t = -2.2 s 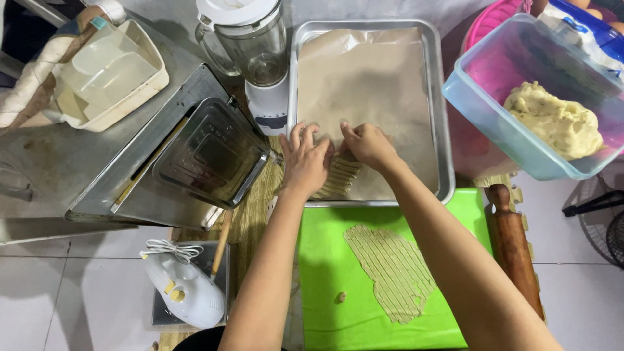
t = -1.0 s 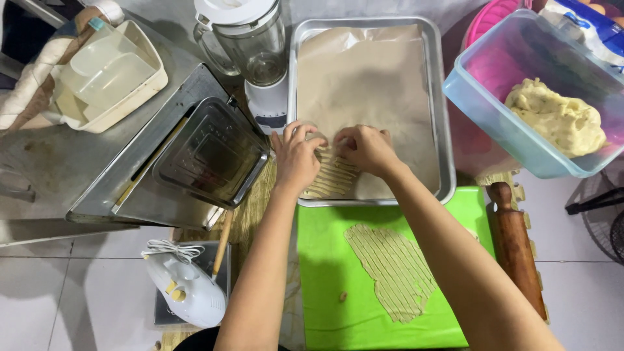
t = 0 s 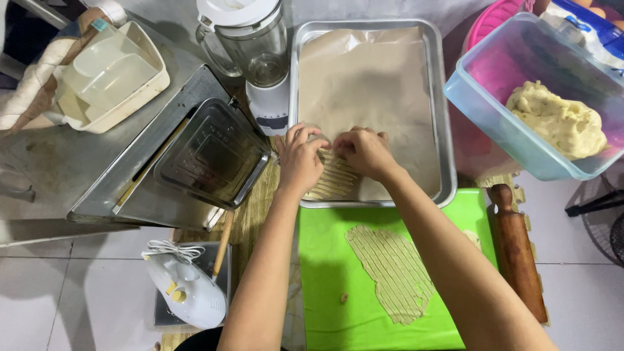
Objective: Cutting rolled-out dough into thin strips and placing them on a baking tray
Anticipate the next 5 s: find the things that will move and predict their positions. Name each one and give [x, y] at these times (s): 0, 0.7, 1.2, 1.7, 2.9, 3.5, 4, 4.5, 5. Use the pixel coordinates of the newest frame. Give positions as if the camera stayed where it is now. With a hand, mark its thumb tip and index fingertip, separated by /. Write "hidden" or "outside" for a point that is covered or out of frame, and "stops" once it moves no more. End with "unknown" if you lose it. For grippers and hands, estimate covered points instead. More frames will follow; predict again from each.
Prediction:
left hand: [315, 155]/[328, 149] [313, 156]/[327, 147] [316, 159]/[331, 150] [305, 157]/[311, 143] [310, 168]/[316, 157] [358, 273]/[366, 267] [375, 279]/[369, 274] [382, 283]/[382, 279] [385, 282]/[386, 280]
right hand: [340, 152]/[339, 152] [342, 157]/[343, 153] [346, 154]/[346, 152] [351, 157]/[346, 160] [393, 175]/[384, 163] [443, 291]/[441, 281] [458, 306]/[456, 296] [457, 298]/[455, 288] [456, 297]/[453, 287]

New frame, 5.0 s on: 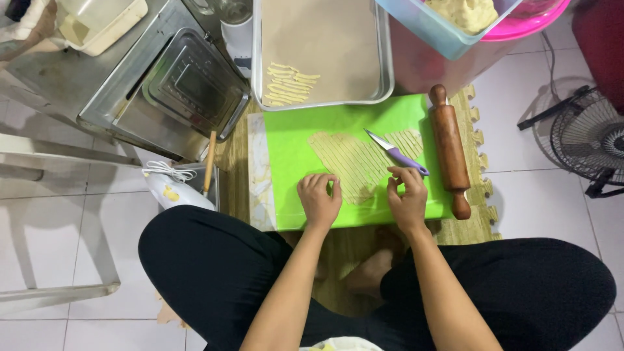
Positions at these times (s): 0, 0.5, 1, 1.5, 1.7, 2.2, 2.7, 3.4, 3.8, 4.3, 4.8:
thin dough strip: [343, 189] [347, 187] [347, 181] [335, 149] [321, 117] [278, 57] [276, 53] [270, 55] [270, 51] [268, 54] [272, 59]
left hand: [336, 181]/[337, 180] [346, 186]/[343, 178] [335, 166]/[337, 160] [321, 139]/[319, 128] [306, 106]/[304, 97] [268, 54]/[265, 49] [268, 57]/[268, 51] [265, 55]/[265, 49] [262, 56]/[262, 49] [260, 58]/[261, 52] [264, 69]/[271, 58]
right hand: [392, 181]/[386, 170] [364, 195]/[352, 177] [356, 195]/[348, 181] [348, 160]/[344, 150] [336, 124]/[332, 113] [292, 63]/[287, 51] [286, 59]/[285, 51] [280, 59]/[281, 49] [279, 56]/[280, 49] [279, 62]/[281, 55] [280, 60]/[290, 54]

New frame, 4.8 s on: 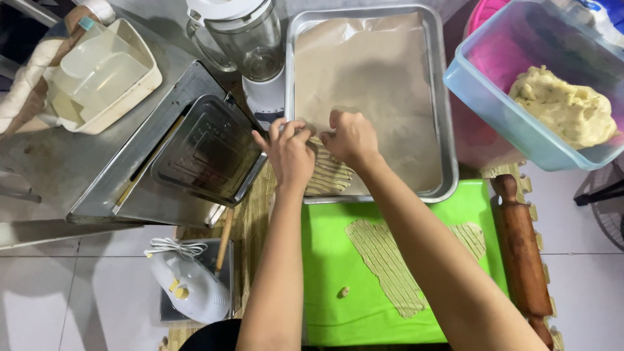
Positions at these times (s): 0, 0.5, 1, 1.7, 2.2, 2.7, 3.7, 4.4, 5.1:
purple-handled paring knife: [453, 253] [453, 253] [453, 253] [453, 253] [453, 253] [451, 254] [474, 250] [400, 238] [400, 233]
thin dough strip: [316, 138] [328, 143] [330, 141] [324, 140] stops
left hand: [304, 144]/[314, 135] [316, 150]/[325, 144] [316, 152]/[326, 137] [324, 157]/[335, 140] [341, 232]/[354, 226] [343, 245]/[347, 232] [350, 234]/[351, 230] [353, 229]/[353, 227] [341, 227]/[344, 220]
right hand: [324, 137]/[335, 129] [343, 129]/[342, 129] [350, 145]/[341, 141] [383, 153]/[374, 142] [453, 250]/[451, 238] [460, 274]/[467, 260] [476, 262]/[479, 256] [410, 240]/[416, 235] [406, 236]/[410, 225]

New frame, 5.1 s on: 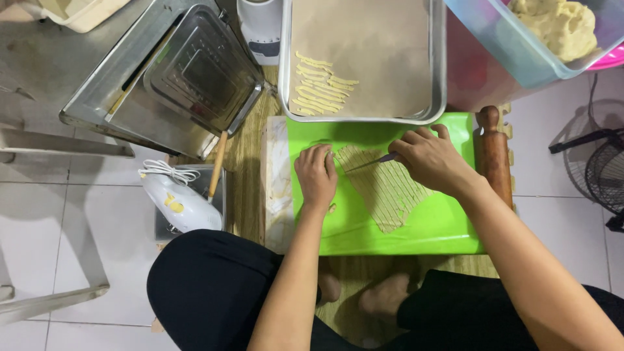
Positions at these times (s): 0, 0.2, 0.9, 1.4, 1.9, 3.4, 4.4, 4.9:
purple-handled paring knife: [386, 158] [384, 158] [384, 160] [382, 158] [389, 153] [440, 150] [478, 203] [492, 199]
left hand: [330, 153]/[332, 146] [320, 163]/[328, 147] [320, 166]/[329, 152] [321, 165]/[330, 152] [320, 163]/[330, 152] [319, 164]/[323, 151] [337, 165]/[341, 163] [341, 168]/[345, 163]
right hand: [392, 159]/[397, 150] [391, 159]/[396, 152] [392, 160]/[394, 151] [391, 158]/[393, 150] [400, 150]/[399, 143] [458, 157]/[456, 148] [454, 211]/[468, 196] [428, 200]/[434, 184]

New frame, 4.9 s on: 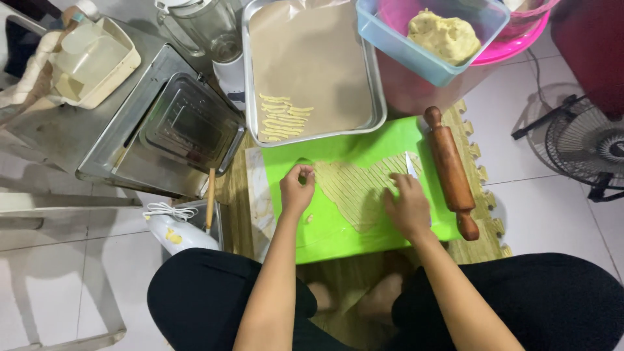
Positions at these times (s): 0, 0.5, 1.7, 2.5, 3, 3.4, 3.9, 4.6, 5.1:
thin dough strip: [318, 174] [321, 174] [303, 109] [301, 103] [300, 105] [303, 105] stops
left hand: [309, 177]/[312, 172] [315, 170]/[317, 164] [292, 100]/[290, 97] [293, 100]/[293, 98] [294, 99]/[293, 99] [289, 102]/[291, 100] [272, 122]/[281, 111] [311, 192]/[316, 182] [321, 189]/[320, 187]
right hand: [388, 193]/[390, 177] [329, 179]/[318, 168] [310, 108]/[312, 112] [306, 95]/[312, 100] [304, 100]/[316, 101] [310, 96]/[322, 100] [325, 98]/[330, 94] [368, 172]/[369, 165] [377, 177]/[377, 170]

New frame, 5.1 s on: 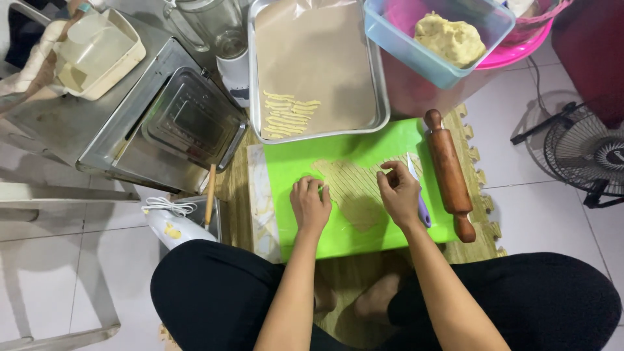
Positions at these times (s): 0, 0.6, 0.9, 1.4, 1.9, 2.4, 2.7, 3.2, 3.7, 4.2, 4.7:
left hand: [325, 187]/[323, 185] [308, 168]/[310, 159] [313, 161]/[312, 156] [312, 159]/[314, 158] [310, 164]/[314, 162] [329, 181]/[328, 179] [322, 175]/[321, 170] [317, 155]/[318, 150] [317, 156]/[318, 155] [321, 160]/[324, 159] [328, 159]/[331, 157]
right hand: [381, 176]/[381, 169] [389, 175]/[389, 168] [394, 170]/[394, 163] [397, 165]/[398, 158] [399, 169]/[399, 164] [398, 164]/[396, 161] [396, 165]/[394, 161] [394, 164]/[392, 160] [394, 164]/[391, 160] [394, 164]/[393, 160] [349, 162]/[339, 151]

